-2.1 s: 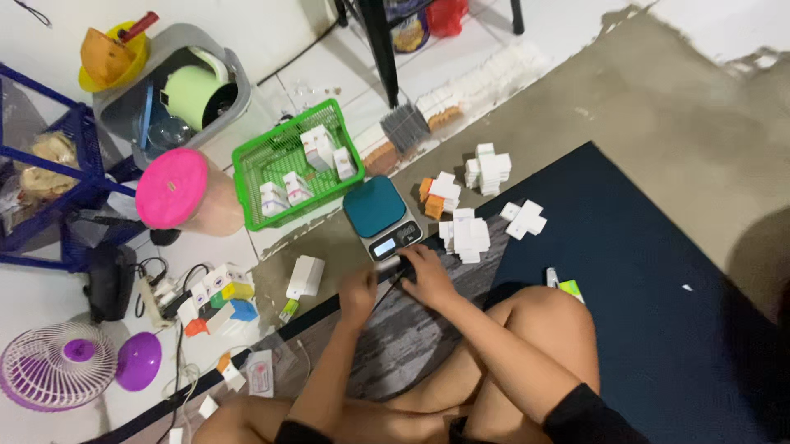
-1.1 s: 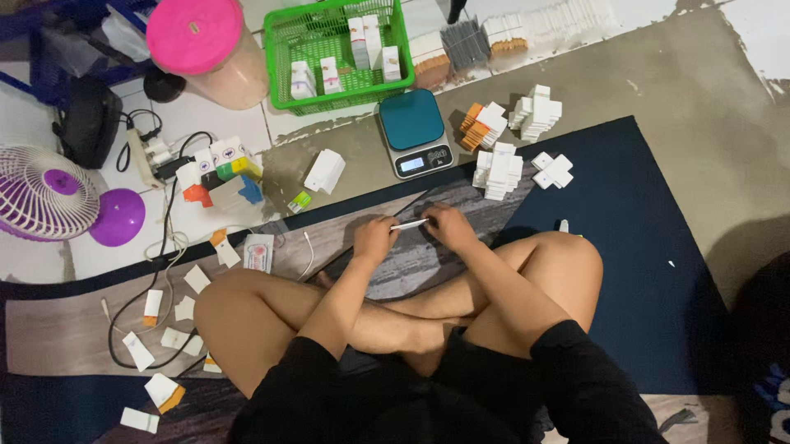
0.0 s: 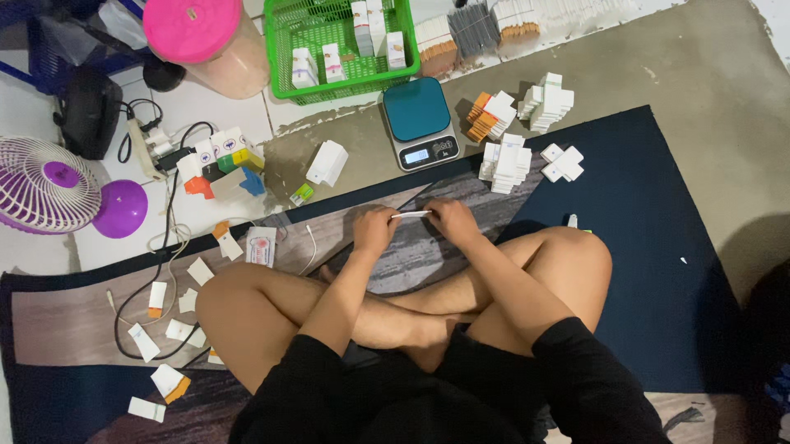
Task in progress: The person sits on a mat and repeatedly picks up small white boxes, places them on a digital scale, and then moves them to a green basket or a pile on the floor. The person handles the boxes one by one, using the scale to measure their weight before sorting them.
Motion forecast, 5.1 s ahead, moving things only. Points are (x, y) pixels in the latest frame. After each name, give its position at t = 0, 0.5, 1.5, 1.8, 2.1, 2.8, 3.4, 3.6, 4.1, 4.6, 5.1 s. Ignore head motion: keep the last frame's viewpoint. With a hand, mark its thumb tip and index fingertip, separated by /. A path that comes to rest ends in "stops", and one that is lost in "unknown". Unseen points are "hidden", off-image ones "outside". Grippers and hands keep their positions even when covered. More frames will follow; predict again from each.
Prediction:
bundle of flat white boxes: (412, 215) (413, 216) (472, 199) (527, 206) (571, 182) (563, 158) stops
bundle of flat white boxes: hidden hidden hidden hidden hidden hidden hidden hidden hidden (329, 159) (360, 134)
left hand: (398, 218)/(398, 217) (399, 218)/(399, 219) (472, 194)/(473, 190) (533, 198)/(535, 193) (564, 227)/(547, 191) (527, 256)/(531, 225) (389, 187)/(390, 188) (337, 158)/(312, 151) (338, 159)/(320, 153) (339, 158)/(322, 155) (378, 132)/(363, 126)
right hand: (429, 216)/(426, 211) (427, 221)/(422, 214) (503, 198)/(502, 194) (554, 209)/(555, 202) (601, 188)/(602, 184) (588, 158)/(588, 158) (569, 171)/(567, 166) (498, 185)/(493, 176) (408, 229)/(402, 218) (419, 220)/(415, 213) (418, 220)/(415, 212)

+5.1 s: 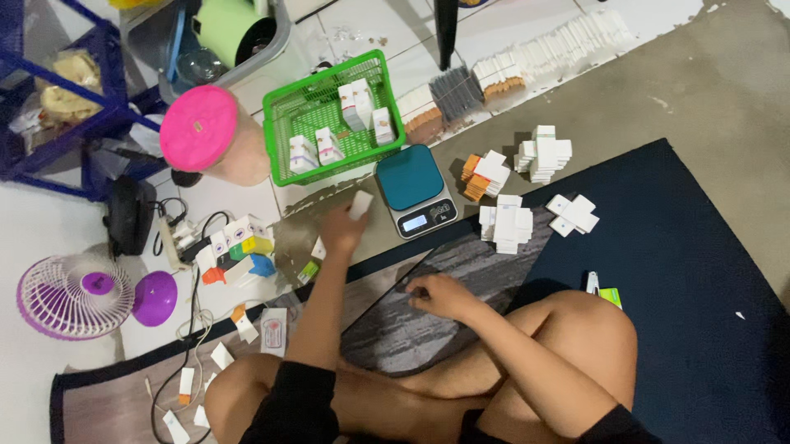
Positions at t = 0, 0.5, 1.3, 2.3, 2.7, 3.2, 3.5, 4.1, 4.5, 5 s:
bundle of flat white boxes: (359, 206) (409, 185) (412, 185) (412, 185) (412, 185) (412, 185) (412, 185) (412, 185) (414, 185) (415, 245)
flat white box: hidden hidden (331, 236) (414, 186) (411, 189) (337, 200) (329, 238) hidden hidden hidden
left hand: (367, 211)/(354, 205) (400, 179)/(383, 169) (334, 243)/(320, 252) (418, 193)/(410, 188) (419, 187)/(413, 188) (333, 202)/(328, 206) (320, 238)/(309, 246) (352, 230)/(342, 229) (435, 211)/(413, 181) (410, 246)/(407, 249)
right hand: (410, 302)/(408, 292) (413, 303)/(406, 294) (414, 307)/(411, 295) (411, 310)/(411, 299) (413, 309)/(411, 298) (410, 313)/(410, 302) (409, 314)/(407, 303) (415, 313)/(408, 304) (413, 313)/(412, 301) (430, 273)/(427, 245)

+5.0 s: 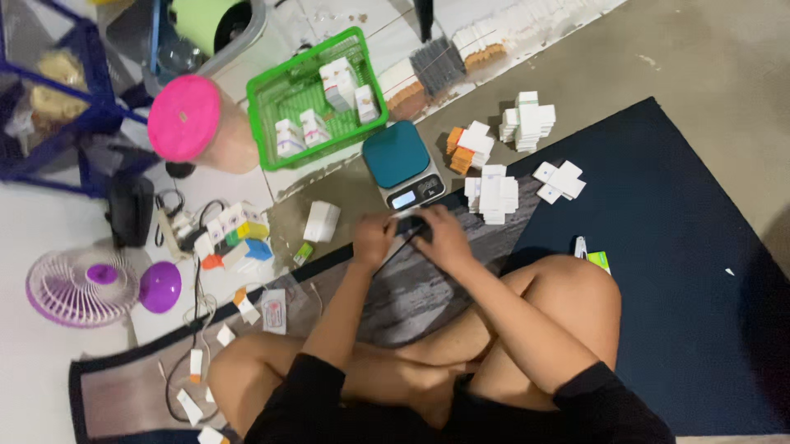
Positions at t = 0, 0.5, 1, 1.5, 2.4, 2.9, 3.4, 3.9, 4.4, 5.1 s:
bundle of flat white boxes: (405, 216) (414, 260) (414, 259) (405, 251) (562, 193) (555, 176) stops
bundle of flat white boxes: hidden hidden hidden hidden hidden hidden hidden (319, 213) (314, 207) (390, 163)
left hand: (398, 216)/(396, 219) (396, 271)/(394, 265) (395, 269)/(397, 266) (401, 249)/(402, 249) (541, 302)/(524, 263) (531, 287)/(522, 255) (464, 265)/(461, 269) (322, 221)/(306, 228) (318, 212)/(305, 215) (393, 177)/(366, 159)
right hand: (417, 240)/(413, 213) (418, 263)/(416, 258) (419, 263)/(416, 258) (415, 261)/(413, 258) (589, 186)/(585, 181) (572, 162)/(572, 163) (586, 166)/(580, 164) (435, 255)/(427, 244) (387, 245)/(384, 237) (405, 249)/(402, 240)

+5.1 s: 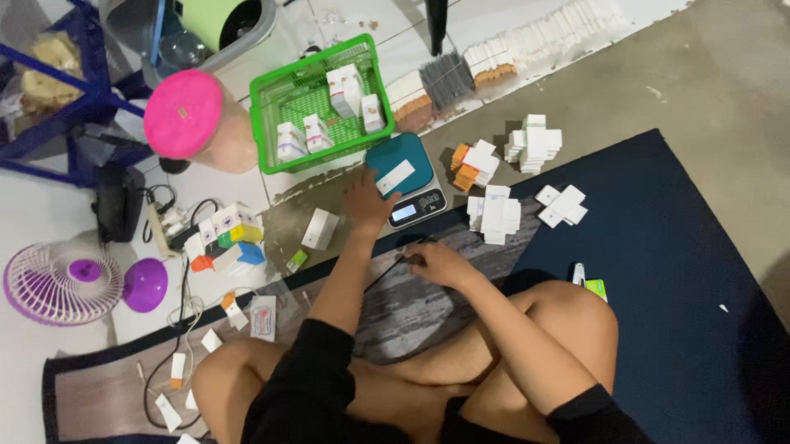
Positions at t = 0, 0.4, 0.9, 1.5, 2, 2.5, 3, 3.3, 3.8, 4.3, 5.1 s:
flat white box: hidden (317, 224) (313, 217) (394, 173) (384, 168) (317, 192) (311, 224) hidden hidden hidden hidden
flat white box: hidden hidden hidden hidden hidden hidden hidden hidden hidden (318, 226) (393, 173)
left hand: (399, 193)/(373, 173) (327, 227)/(301, 231) (321, 221)/(302, 235) (402, 179)/(385, 172) (392, 169)/(376, 166) (320, 194)/(308, 197) (317, 229)/(297, 229) (320, 234)/(302, 236) (324, 235)/(304, 240) (323, 234)/(306, 242) (390, 177)/(379, 192)

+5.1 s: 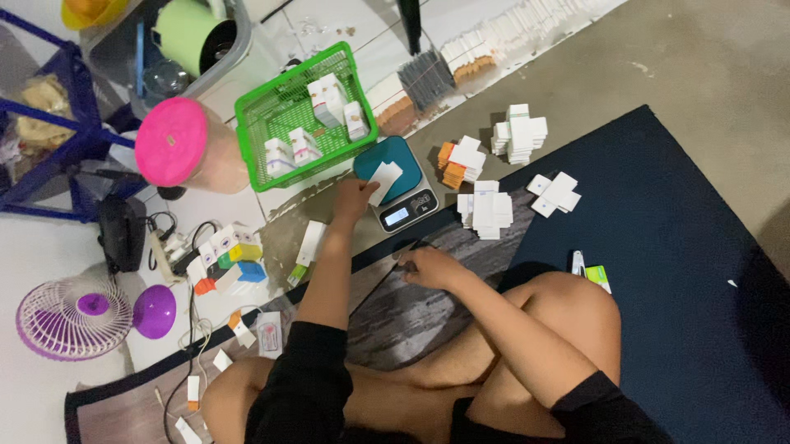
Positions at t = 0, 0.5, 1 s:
flat white box: (379, 178) (384, 182) (301, 223)
left hand: (376, 181)/(367, 198) (380, 189)/(371, 190) (305, 230)/(295, 240)

